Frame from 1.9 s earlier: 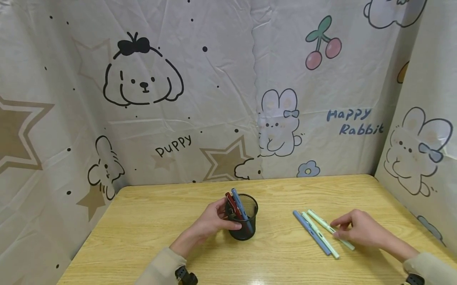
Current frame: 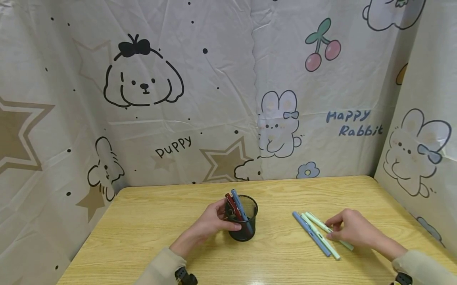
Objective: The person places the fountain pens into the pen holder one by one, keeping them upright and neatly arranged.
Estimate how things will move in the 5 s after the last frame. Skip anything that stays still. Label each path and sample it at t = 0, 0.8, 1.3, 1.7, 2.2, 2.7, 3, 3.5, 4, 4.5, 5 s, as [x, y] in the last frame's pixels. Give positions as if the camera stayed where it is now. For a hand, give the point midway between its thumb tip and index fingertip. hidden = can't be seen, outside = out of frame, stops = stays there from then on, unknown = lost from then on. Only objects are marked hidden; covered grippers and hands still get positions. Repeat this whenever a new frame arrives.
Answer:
light green fountain pen: [329, 231] [331, 230] [329, 226] [325, 223] [318, 218] [308, 216] [301, 214] [291, 210] [281, 205] [273, 199] [266, 192]
right hand: [322, 229] [324, 228] [322, 224] [319, 220] [311, 214] [303, 212] [297, 211] [287, 207] [277, 203] [269, 199] [262, 194]

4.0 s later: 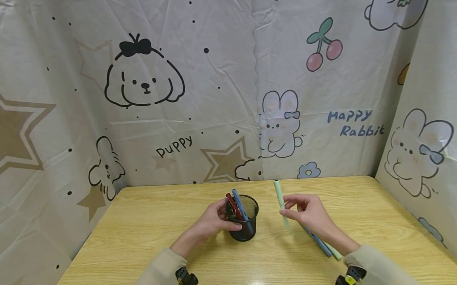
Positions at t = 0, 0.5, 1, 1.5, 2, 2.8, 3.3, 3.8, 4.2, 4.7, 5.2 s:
light green fountain pen: [282, 205] [274, 199] [267, 192] [261, 188] [253, 189] [250, 195] [250, 196] [243, 209] stops
right hand: [278, 203] [270, 199] [263, 194] [258, 188] [250, 188] [248, 194] [248, 196] [252, 193] [269, 192] [289, 196] [306, 202]

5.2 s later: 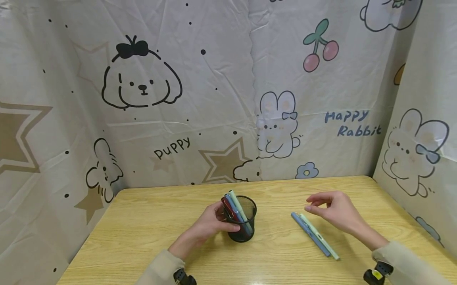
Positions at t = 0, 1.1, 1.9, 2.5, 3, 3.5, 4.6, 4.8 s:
right hand: [303, 202] [316, 219] [313, 231] [315, 232] stops

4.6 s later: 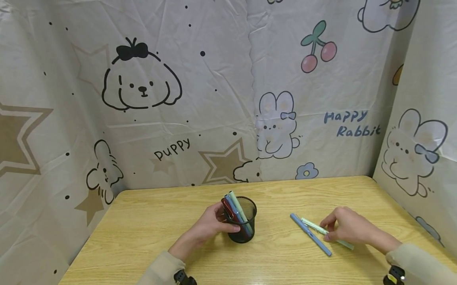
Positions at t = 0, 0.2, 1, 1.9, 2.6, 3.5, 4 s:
light green fountain pen: [327, 234] [327, 233] [328, 232] [323, 226] [318, 225] [312, 220] [306, 217]
right hand: [318, 232] [318, 232] [321, 233] [315, 224] [310, 223] [305, 217] [300, 214]

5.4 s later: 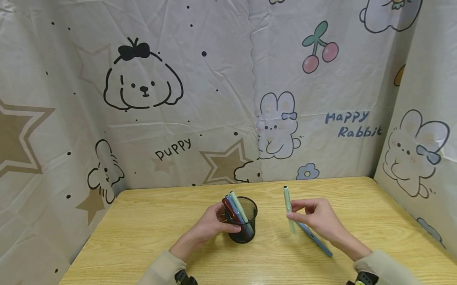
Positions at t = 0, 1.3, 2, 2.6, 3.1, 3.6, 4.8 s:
light green fountain pen: [289, 210] [258, 190] [250, 188] [249, 196] [249, 198] [244, 209] [244, 209]
right hand: [285, 208] [256, 190] [247, 189] [246, 194] [246, 198] [248, 196] [284, 206]

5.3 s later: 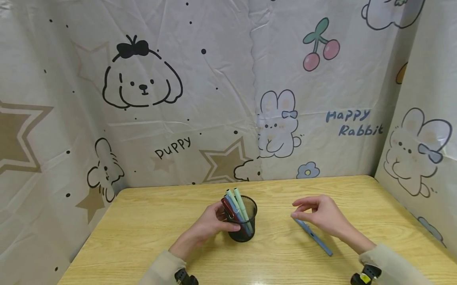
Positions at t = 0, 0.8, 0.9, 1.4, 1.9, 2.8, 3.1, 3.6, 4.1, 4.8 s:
right hand: [290, 207] [302, 212] [302, 213] [304, 218] [306, 226] [307, 233] stops

